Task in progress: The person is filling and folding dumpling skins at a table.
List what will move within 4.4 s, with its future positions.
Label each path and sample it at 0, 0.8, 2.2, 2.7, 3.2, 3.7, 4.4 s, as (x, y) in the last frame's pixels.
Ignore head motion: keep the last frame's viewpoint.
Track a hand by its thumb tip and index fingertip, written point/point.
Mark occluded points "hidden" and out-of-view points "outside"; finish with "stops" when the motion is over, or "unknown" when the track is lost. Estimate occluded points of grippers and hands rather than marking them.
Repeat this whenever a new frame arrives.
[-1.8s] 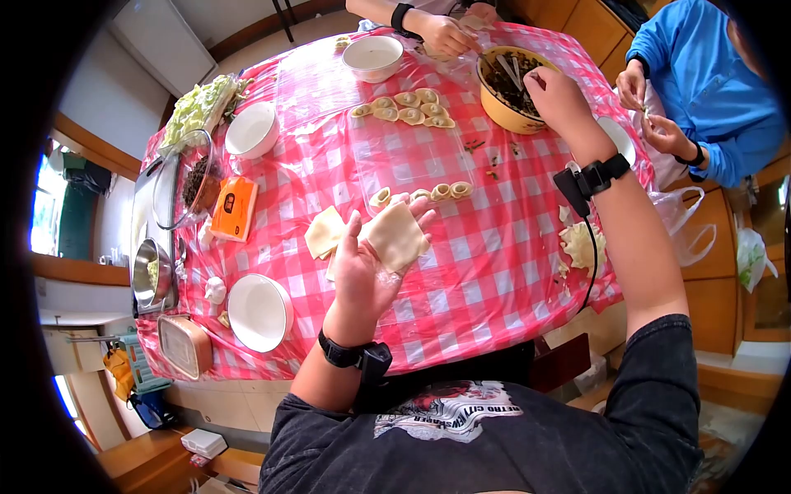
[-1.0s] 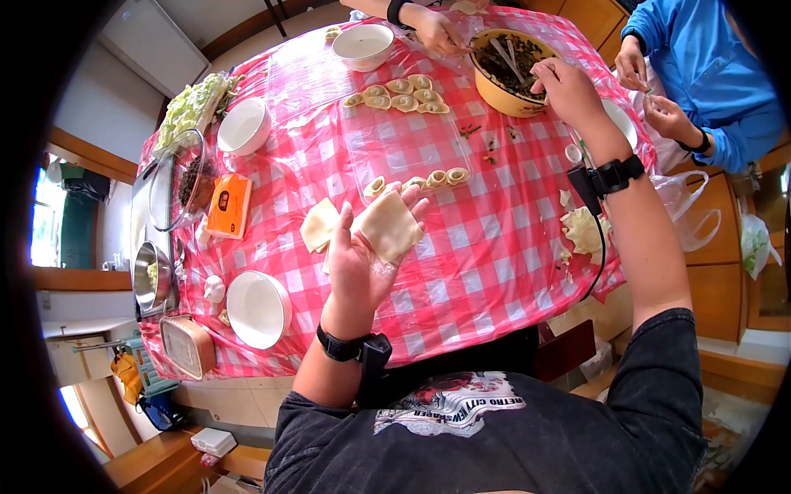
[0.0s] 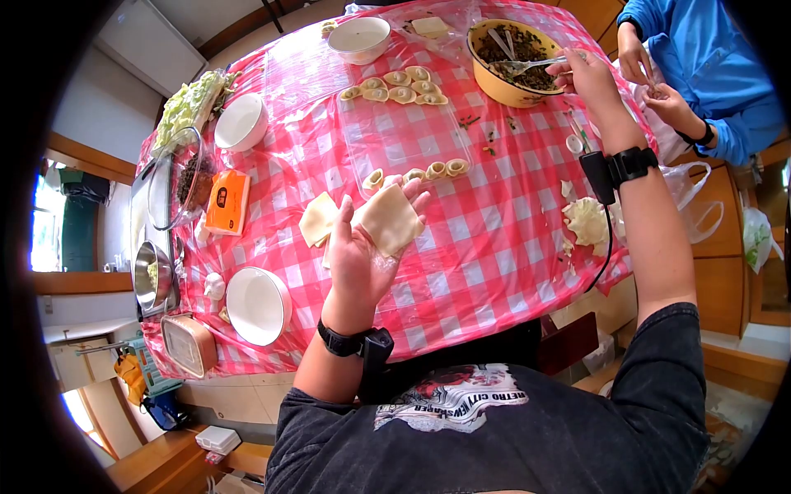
metal spoon: (534, 64) hidden (521, 67) (531, 69) (522, 61) (537, 65) (556, 76)
right hand: (566, 49)/(555, 52) (557, 43)/(550, 44) (538, 48)/(530, 53) (561, 52)/(548, 57) (557, 49)/(542, 50) (574, 53)/(559, 55) (592, 66)/(577, 67)

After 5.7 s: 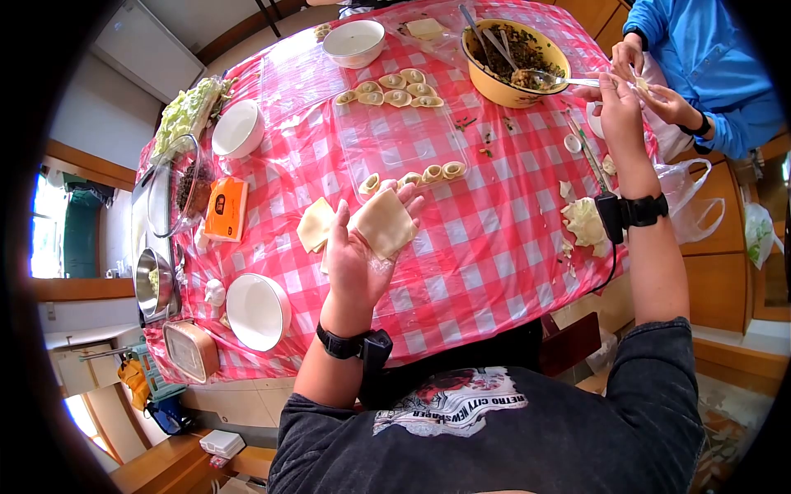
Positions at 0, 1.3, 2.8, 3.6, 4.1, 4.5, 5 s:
metal spoon: (559, 82) (522, 101) (401, 227) (399, 230) (400, 230) stops
right hand: (604, 71)/(586, 73) (584, 89)/(559, 88) (455, 236)/(442, 230) (448, 245)/(437, 241) (448, 245)/(438, 242) (451, 245)/(441, 239) (460, 239)/(446, 233)

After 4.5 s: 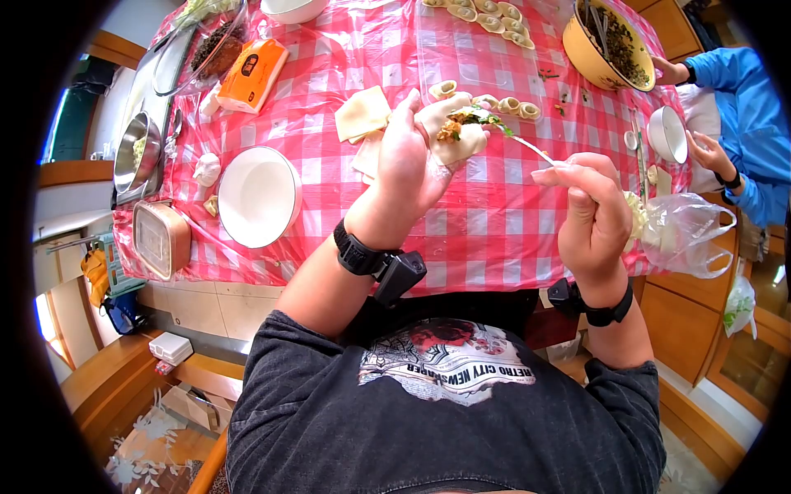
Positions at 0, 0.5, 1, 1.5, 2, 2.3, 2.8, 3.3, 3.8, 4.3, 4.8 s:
square dumpling skin: (454, 130) (452, 130) (449, 128) (448, 128) (451, 129) (451, 128) (452, 129) (453, 130) (454, 131) (456, 120) (447, 115)
metal spoon: (515, 138) (520, 137) (505, 148) (506, 146) (521, 135) (514, 137) (556, 119) (645, 60) (621, 69) (639, 81) (636, 75)
left hand: (413, 93)/(472, 95) (413, 93)/(471, 95) (408, 90)/(470, 90) (405, 89)/(469, 87) (408, 91)/(466, 93) (406, 93)/(470, 91) (413, 91)/(475, 95) (414, 90)/(476, 89) (416, 91)/(481, 91) (412, 82)/(478, 84) (395, 64)/(474, 71)
right hand: (570, 177)/(559, 166) (579, 175)/(568, 163) (563, 180)/(554, 167) (561, 177)/(551, 165) (581, 174)/(570, 158) (570, 174)/(561, 161) (631, 162)/(615, 143) (684, 72)/(673, 66) (630, 68)/(627, 63) (641, 86)/(653, 73) (601, 146)/(600, 109)

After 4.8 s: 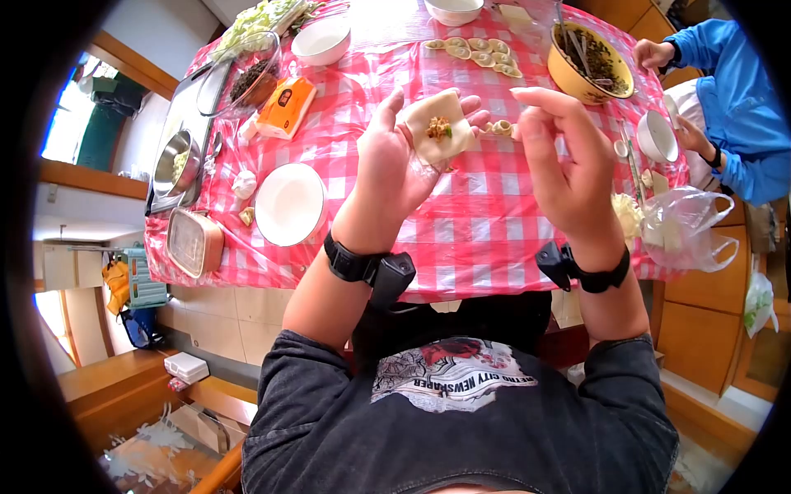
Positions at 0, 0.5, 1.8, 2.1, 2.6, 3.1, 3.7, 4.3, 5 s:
square dumpling skin: (438, 127) (423, 132) (430, 143) (432, 143) (436, 145) (440, 141) (451, 146) stops
left hand: (397, 92)/(455, 93) (387, 106)/(436, 104) unknown
right hand: (535, 119)/(528, 93) (472, 124)/(463, 109) (459, 154)/(457, 140) (458, 156)/(458, 146) (459, 152)/(460, 145) (463, 142)/(468, 137) (470, 132)/(472, 126) stops

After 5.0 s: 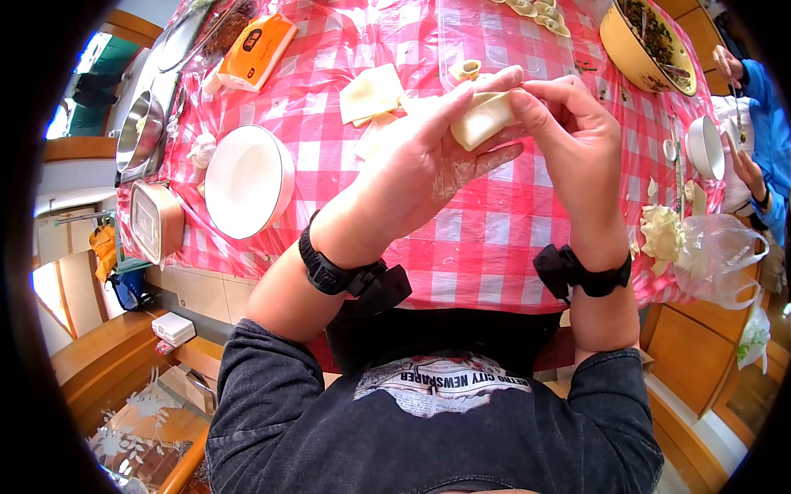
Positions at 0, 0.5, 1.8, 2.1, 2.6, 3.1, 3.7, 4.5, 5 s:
square dumpling skin: (484, 117) (506, 92) (508, 91) (501, 92) (498, 97) stops
left hand: (460, 79)/(515, 73) (436, 62)/(500, 72) (467, 84)/(476, 84) (467, 85)/(466, 83) (462, 79)/(459, 77) (472, 79)/(461, 61) (472, 84)/(479, 93) (475, 88)/(480, 85) (469, 81)/(478, 90)
right hand: (517, 92)/(520, 87) (545, 85)/(542, 79) (549, 82)/(545, 82) (546, 85)/(536, 80) (542, 86)/(530, 85) (545, 85)/(531, 84) (540, 89)/(527, 86) (533, 93)/(522, 88) (547, 90)/(531, 82)

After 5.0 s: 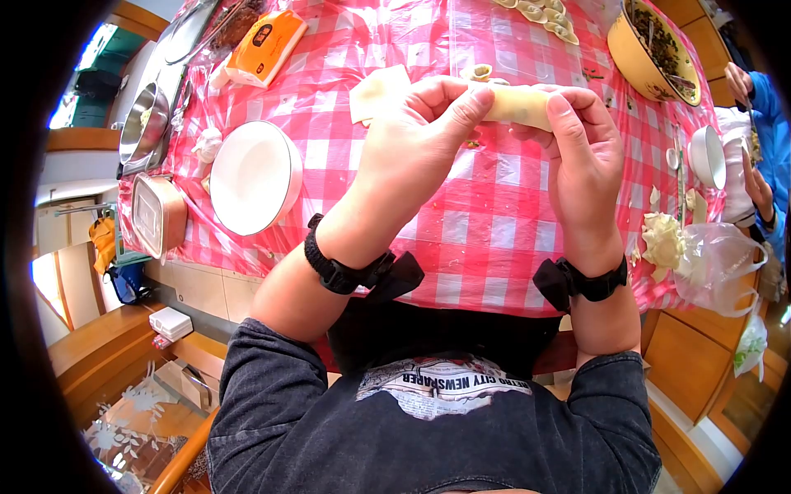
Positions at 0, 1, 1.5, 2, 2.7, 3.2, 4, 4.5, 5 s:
square dumpling skin: (517, 106) (508, 106) (512, 101) (511, 102) (498, 110) (504, 106) (519, 100) (514, 94) (513, 105)
left hand: (484, 87)/(491, 95) (491, 96)/(494, 98) (487, 94)/(496, 102) (492, 95)/(499, 98) (506, 111)/(506, 110) (485, 91)/(496, 98) (488, 94)/(500, 99) (489, 91)/(497, 94) (498, 101)/(501, 99)
right hand: (559, 99)/(544, 90) (541, 98)/(522, 92) (543, 98)/(524, 90) (540, 102)/(522, 90) (525, 117)/(515, 107) (534, 108)/(521, 96) (546, 103)/(528, 93) (539, 103)/(521, 101) (537, 107)/(522, 102)

